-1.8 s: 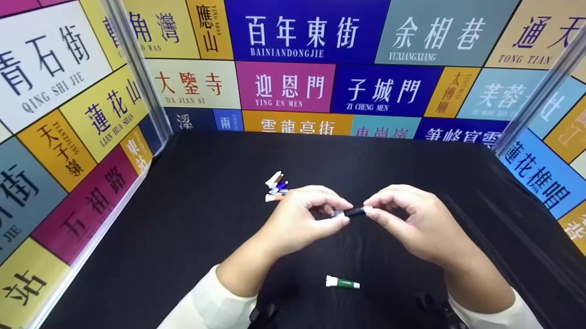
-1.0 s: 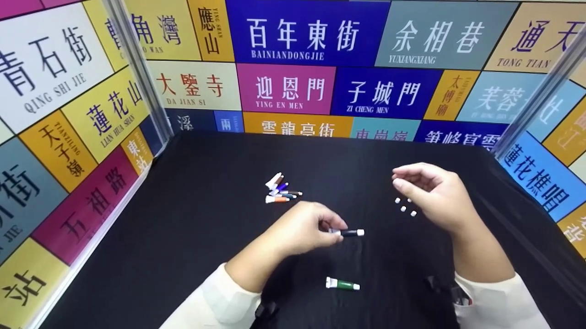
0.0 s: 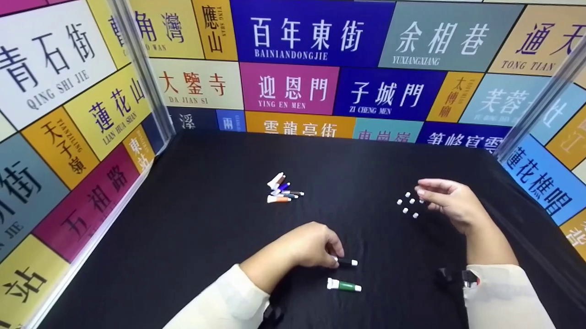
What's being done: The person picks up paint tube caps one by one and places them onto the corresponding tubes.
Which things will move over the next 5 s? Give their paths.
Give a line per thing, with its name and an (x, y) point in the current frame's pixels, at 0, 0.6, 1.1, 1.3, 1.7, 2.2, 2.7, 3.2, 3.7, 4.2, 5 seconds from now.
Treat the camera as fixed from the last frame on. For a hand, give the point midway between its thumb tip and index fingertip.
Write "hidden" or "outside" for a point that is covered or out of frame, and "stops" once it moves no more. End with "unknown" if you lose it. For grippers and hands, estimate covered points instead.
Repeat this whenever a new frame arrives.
orange paint tube: (279, 199) (279, 199) (279, 199) (279, 199) (279, 199) (279, 199) (279, 199) (279, 199) (279, 200) (279, 202) (290, 186)
small white tube cap: (416, 215) (416, 215) (416, 215) (416, 215) (416, 215) (416, 214) (418, 208) (413, 203) (411, 203) (410, 202) (406, 194)
left hand: (343, 257) (342, 260) (344, 261) (345, 251) (343, 232) (313, 197) (287, 190) (286, 191) (285, 199) (287, 200) (296, 183)
right hand: (422, 185) (421, 201) (420, 208) (419, 210) (417, 213) (417, 211) (419, 205) (416, 200) (414, 200) (412, 199) (410, 193)

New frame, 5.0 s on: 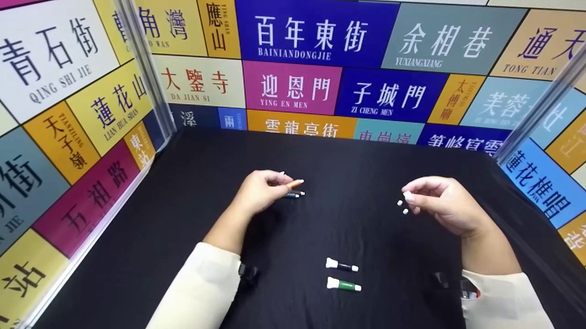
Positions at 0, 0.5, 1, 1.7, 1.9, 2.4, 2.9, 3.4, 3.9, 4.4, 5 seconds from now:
orange paint tube: (293, 185) (316, 185) (331, 191) (346, 204) (348, 206) (353, 210) stops
small white tube cap: (407, 195) (407, 193) (402, 199) (387, 201) (383, 203) (372, 208) (369, 213) stops
left hand: (298, 182) (319, 183) (333, 189) (348, 201) (350, 204) (355, 208) stops
right hand: (411, 193) (411, 192) (407, 197) (393, 200) (388, 202) (378, 208) (374, 212) (375, 213) (374, 212) stops

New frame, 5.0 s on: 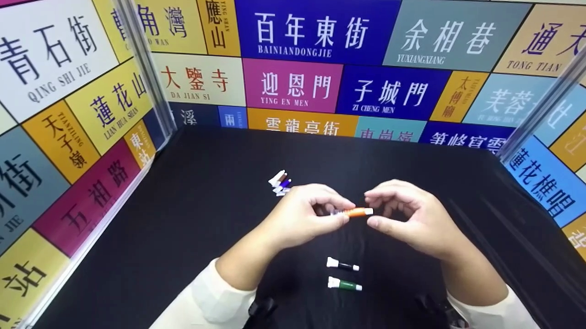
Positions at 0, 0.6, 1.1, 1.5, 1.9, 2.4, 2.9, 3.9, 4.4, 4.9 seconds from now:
orange paint tube: (354, 213) (354, 212) (354, 212) (354, 210) (355, 217) (352, 241) (348, 248) stops
small white tube cap: (370, 211) (369, 211) (369, 209) (369, 208) (370, 215) (364, 242) (359, 250) (359, 256) stops
left hand: (356, 209) (356, 208) (358, 210) (357, 209) (356, 215) (352, 239) (348, 246) (348, 248) (345, 243) (340, 232)
right hand: (373, 208) (375, 211) (373, 208) (373, 206) (379, 198) (400, 186) (414, 192) (412, 203) stops

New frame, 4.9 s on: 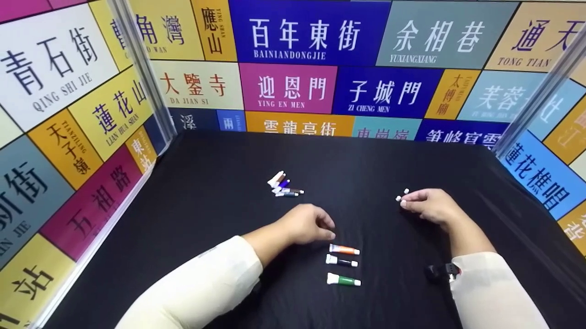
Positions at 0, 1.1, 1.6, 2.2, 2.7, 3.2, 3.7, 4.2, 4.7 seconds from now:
teal paint tube: (287, 194) (287, 194) (289, 195) (290, 195) (291, 194) (300, 187) (319, 181) (341, 187) (348, 193)
small white tube cap: (403, 203) (394, 193) (393, 193) (391, 194) (390, 195) (387, 200) (387, 201) (384, 194) (379, 190)
left hand: (338, 229) (299, 191) (296, 193) (295, 195) (295, 194) (305, 186) (325, 181) (348, 186) (355, 192)
right hand: (405, 200) (399, 190) (397, 190) (395, 190) (394, 191) (393, 196) (392, 198) (388, 193) (383, 190)

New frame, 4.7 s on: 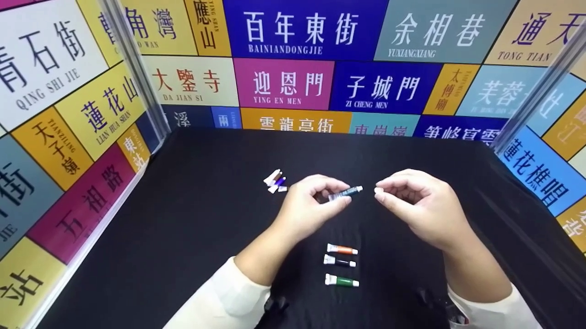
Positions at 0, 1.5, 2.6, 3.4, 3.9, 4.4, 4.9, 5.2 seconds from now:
teal paint tube: (346, 193) (353, 201) (354, 200) (356, 203) (355, 201) (355, 202) stops
small white tube cap: (378, 190) (367, 198) (367, 195) (369, 201) stops
left hand: (353, 191) (360, 200) stops
right hand: (382, 189) (373, 195) (376, 196) (375, 197) (374, 191) (371, 197) stops

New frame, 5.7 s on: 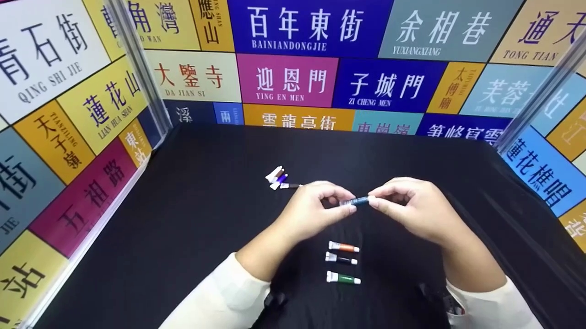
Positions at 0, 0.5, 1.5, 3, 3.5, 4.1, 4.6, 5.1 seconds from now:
teal paint tube: (357, 201) (354, 217) (345, 234) stops
small white tube cap: (372, 199) (367, 217) (355, 235) stops
small white tube cap: hidden hidden (422, 193) (422, 193) (425, 185) (414, 172) (406, 174) (404, 176)
left hand: (359, 201) (355, 217) (345, 230) (348, 229) (337, 208) (300, 169) (280, 160) (281, 164)
right hand: (375, 197) (391, 176) (428, 168) (423, 188) (424, 181) (417, 168) (409, 171) (407, 173)

